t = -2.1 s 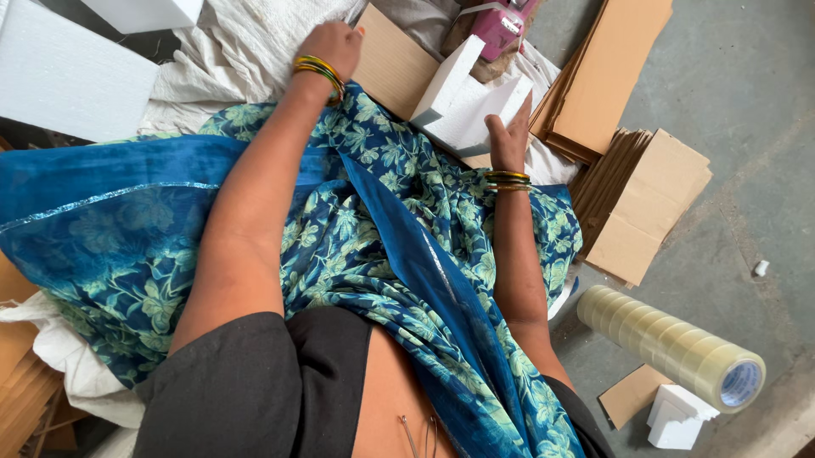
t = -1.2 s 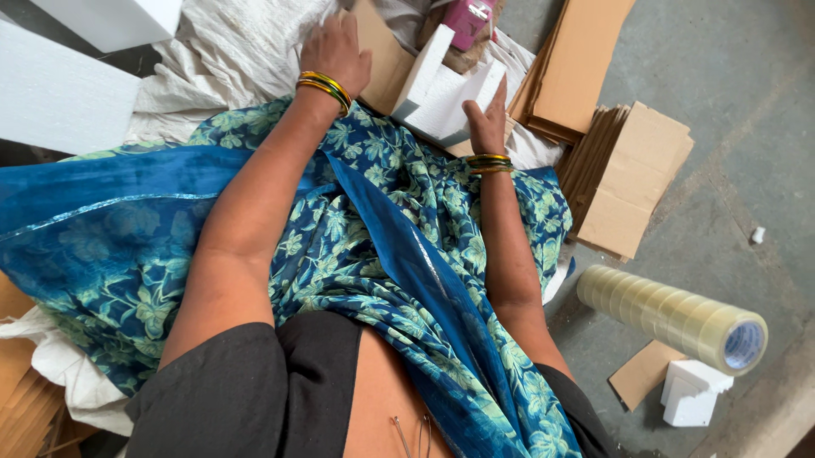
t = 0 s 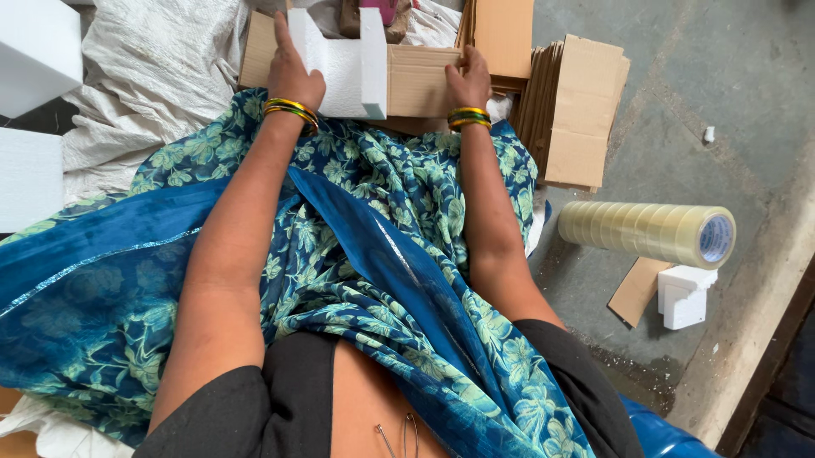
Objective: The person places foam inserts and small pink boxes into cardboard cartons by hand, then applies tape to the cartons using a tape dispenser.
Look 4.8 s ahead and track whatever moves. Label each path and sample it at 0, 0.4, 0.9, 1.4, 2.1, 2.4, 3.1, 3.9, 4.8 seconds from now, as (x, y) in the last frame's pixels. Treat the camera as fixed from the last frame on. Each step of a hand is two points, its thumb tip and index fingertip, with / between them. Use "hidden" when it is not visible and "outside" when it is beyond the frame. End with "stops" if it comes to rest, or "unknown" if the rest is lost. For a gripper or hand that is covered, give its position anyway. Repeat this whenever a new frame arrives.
white U-shaped foam insert: (339, 69) (346, 65) (357, 68) (364, 60) (361, 58) (353, 62) (334, 77) (336, 82) (341, 74)
long cardboard strip: (376, 84) (382, 101) (371, 108) (377, 99) (387, 96) (379, 103) (346, 124) (344, 151) (343, 146)
short cardboard sheet: (585, 112) (585, 112) (585, 112) (585, 112) (585, 112) (585, 112) (585, 112) (585, 112) (572, 99)
left hand: (308, 71)/(270, 13) (307, 65)/outside (335, 51)/(308, 6) (365, 119)/(322, 11) (358, 63)/outside (340, 55)/(310, 17) (332, 55)/(313, 26) (334, 59)/(312, 21) (327, 49)/(326, 15)
right hand: (450, 72)/(468, 54) (403, 103)/(410, 77) (397, 100)/(397, 67) (416, 98)/(432, 46) (349, 129)/(421, 45) (351, 135)/(415, 48) (354, 129)/(376, 74) (369, 60)/(368, 15) (527, 108)/(610, 98)

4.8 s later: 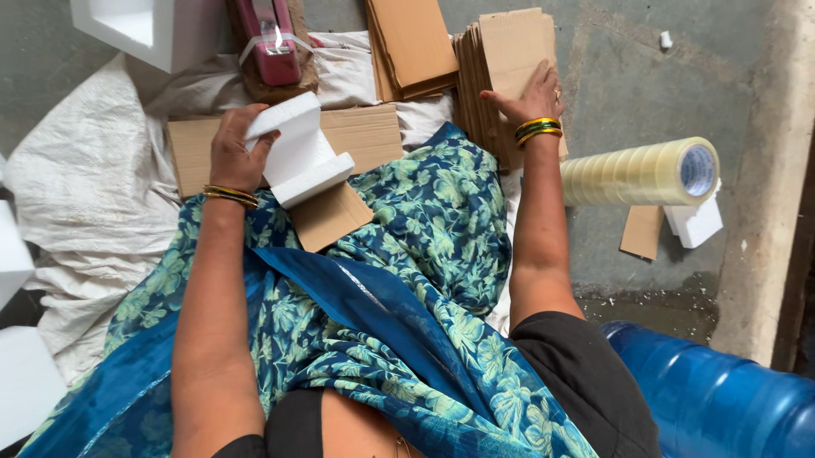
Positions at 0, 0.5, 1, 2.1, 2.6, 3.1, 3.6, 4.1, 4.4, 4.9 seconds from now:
white U-shaped foam insert: (299, 150) (310, 144) (312, 145) (308, 144) (316, 146) (302, 173) (294, 163) (318, 144) (318, 143) (316, 135)
long cardboard strip: (329, 214) (336, 206) (340, 209) (339, 207) (342, 210) (338, 216) (328, 216) (351, 210) stops
short cardboard sheet: (522, 74) (474, 82) (478, 94) (452, 173) (385, 109) stops
short cardboard sheet: hidden (532, 95) (532, 95) (532, 95) (534, 90) (301, 133) (319, 160) (307, 166) (303, 160) (311, 147)
left hand: (278, 134)/(264, 107) (292, 126)/(279, 100) (291, 129)/(276, 101) (290, 128)/(277, 102) (294, 131)/(281, 104) (281, 126)/(252, 86) (306, 129)/(280, 95) (298, 138)/(275, 108) (297, 139)/(267, 109) (283, 138)/(261, 104)
right hand: (483, 97)/(559, 53) (442, 75)/(498, 21) (492, 58)/(486, 44) (438, 186)/(470, 134) (486, 86)/(481, 56) (310, 187)/(311, 128) (320, 176)/(315, 148) (364, 197)/(333, 166) (349, 150)/(325, 150) (349, 131)/(332, 82)

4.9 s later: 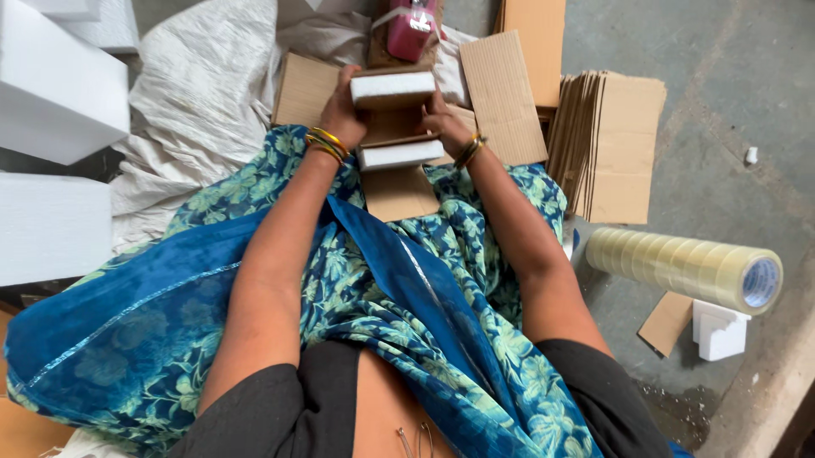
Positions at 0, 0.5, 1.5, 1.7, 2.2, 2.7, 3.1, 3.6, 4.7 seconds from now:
white U-shaped foam insert: (396, 118) (403, 124) (402, 116) (406, 110) (406, 107) (409, 114) (410, 116) stops
short cardboard sheet: (393, 125) (398, 129) (406, 122) (408, 116) (406, 113) (410, 119) (411, 120) (417, 126) (415, 127)
left hand: (367, 109)/(362, 71) (375, 111)/(365, 78) (398, 96)/(413, 62) (402, 91)/(416, 55) (401, 89)/(413, 55) (401, 92)/(417, 57) (406, 100)/(420, 70) (413, 105)/(430, 73) (397, 113)/(374, 73)
right hand: (425, 126)/(428, 77) (424, 118)/(431, 62) (474, 70)/(468, 39) (456, 15)/(449, 14) (434, 105)/(436, 108) (451, 91)/(447, 74) (438, 67)/(435, 69) (460, 98)/(461, 67) (432, 110)/(437, 82)

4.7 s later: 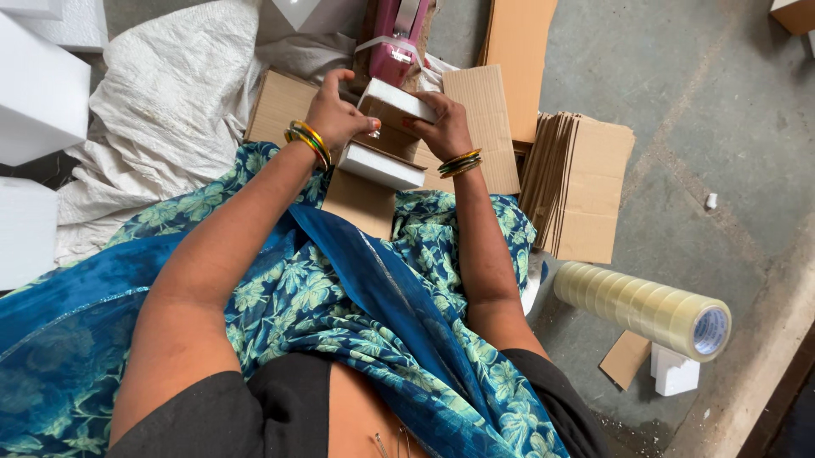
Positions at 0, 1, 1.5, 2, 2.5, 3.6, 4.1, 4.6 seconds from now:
white U-shaped foam insert: (388, 132) (389, 144) (393, 141) (407, 146) (423, 200) (391, 119) stops
long cardboard strip: (360, 202) (367, 203) (376, 214) (396, 191) (419, 203) (386, 162) stops
short cardboard sheet: (391, 137) (385, 144) (385, 139) (411, 144) (427, 203) (395, 119) (394, 122) (396, 126)
left hand: (374, 122)/(355, 84) (386, 106)/(380, 103) (396, 213)/(413, 157) (391, 165)/(390, 163) (418, 173)/(412, 175) (391, 98)/(391, 68) (390, 96)/(391, 69) (405, 110)/(387, 72)
right hand: (408, 122)/(413, 96) (408, 133)/(410, 106) (406, 127)/(409, 99) (423, 136)/(432, 120) (426, 165)/(414, 143) (413, 112)/(416, 78) (426, 54)/(429, 51) (414, 117)/(416, 117)

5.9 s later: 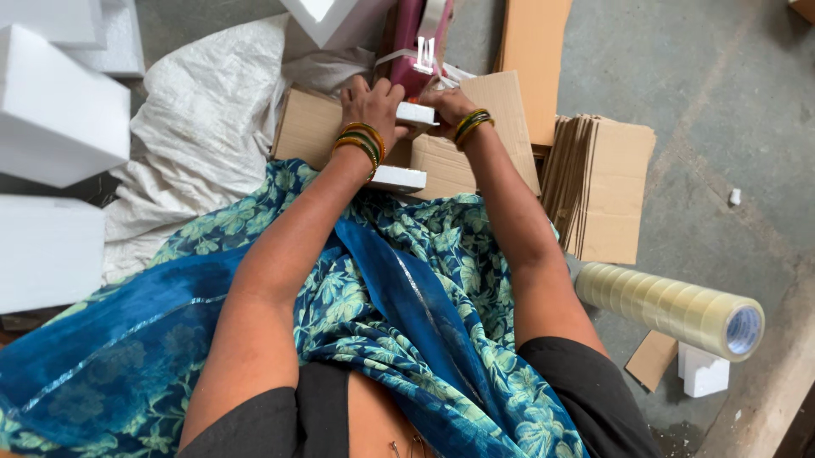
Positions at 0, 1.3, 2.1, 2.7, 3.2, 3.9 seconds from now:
left hand: (405, 130)/(396, 98) (401, 98)/(393, 93) (385, 100)/(374, 89) (408, 90)/(398, 90) (367, 103)/(361, 94) (358, 101)/(337, 74)
right hand: (421, 99)/(417, 101) (434, 129)/(442, 101) (436, 137)/(443, 109) (437, 144)/(444, 115) (423, 142)/(428, 114) (625, 96)/(645, 86)

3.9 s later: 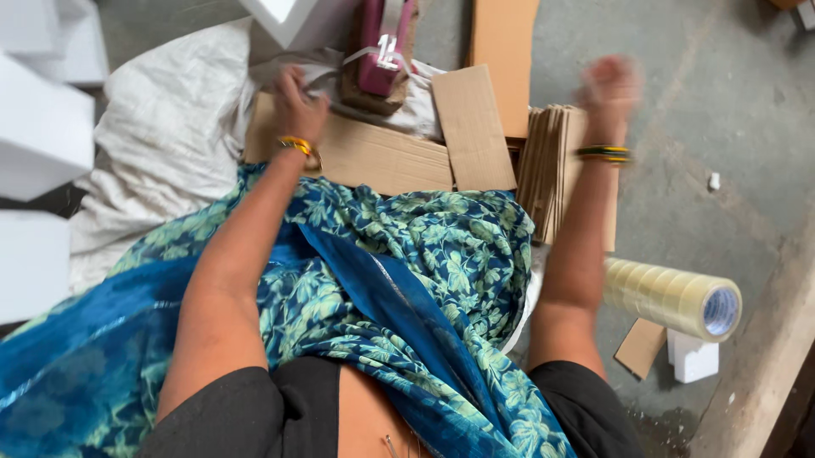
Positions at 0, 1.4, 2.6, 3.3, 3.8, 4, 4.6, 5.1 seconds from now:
short cardboard sheet: (472, 129) (358, 130) (356, 111) (347, 133) (341, 131) (339, 135) (330, 140) (328, 164)
white U-shaped foam insert: (295, 17) (295, 17) (295, 17) (350, 130) (343, 124) (343, 129) (337, 136) (334, 159)
left hand: (324, 94)/(299, 67) (338, 116)/(330, 92) (338, 117)/(346, 99) (327, 128)/(345, 87) (301, 109)/(272, 69) (296, 114)/(284, 104) (291, 107)/(288, 88) (262, 102)/(256, 95)
right hand: (587, 73)/(606, 62) (397, 101)/(388, 84) (385, 130)/(378, 135) (375, 144)/(357, 153) (413, 86)/(398, 71) (402, 81)/(369, 78) (384, 112)/(369, 104) (389, 110)/(390, 79)

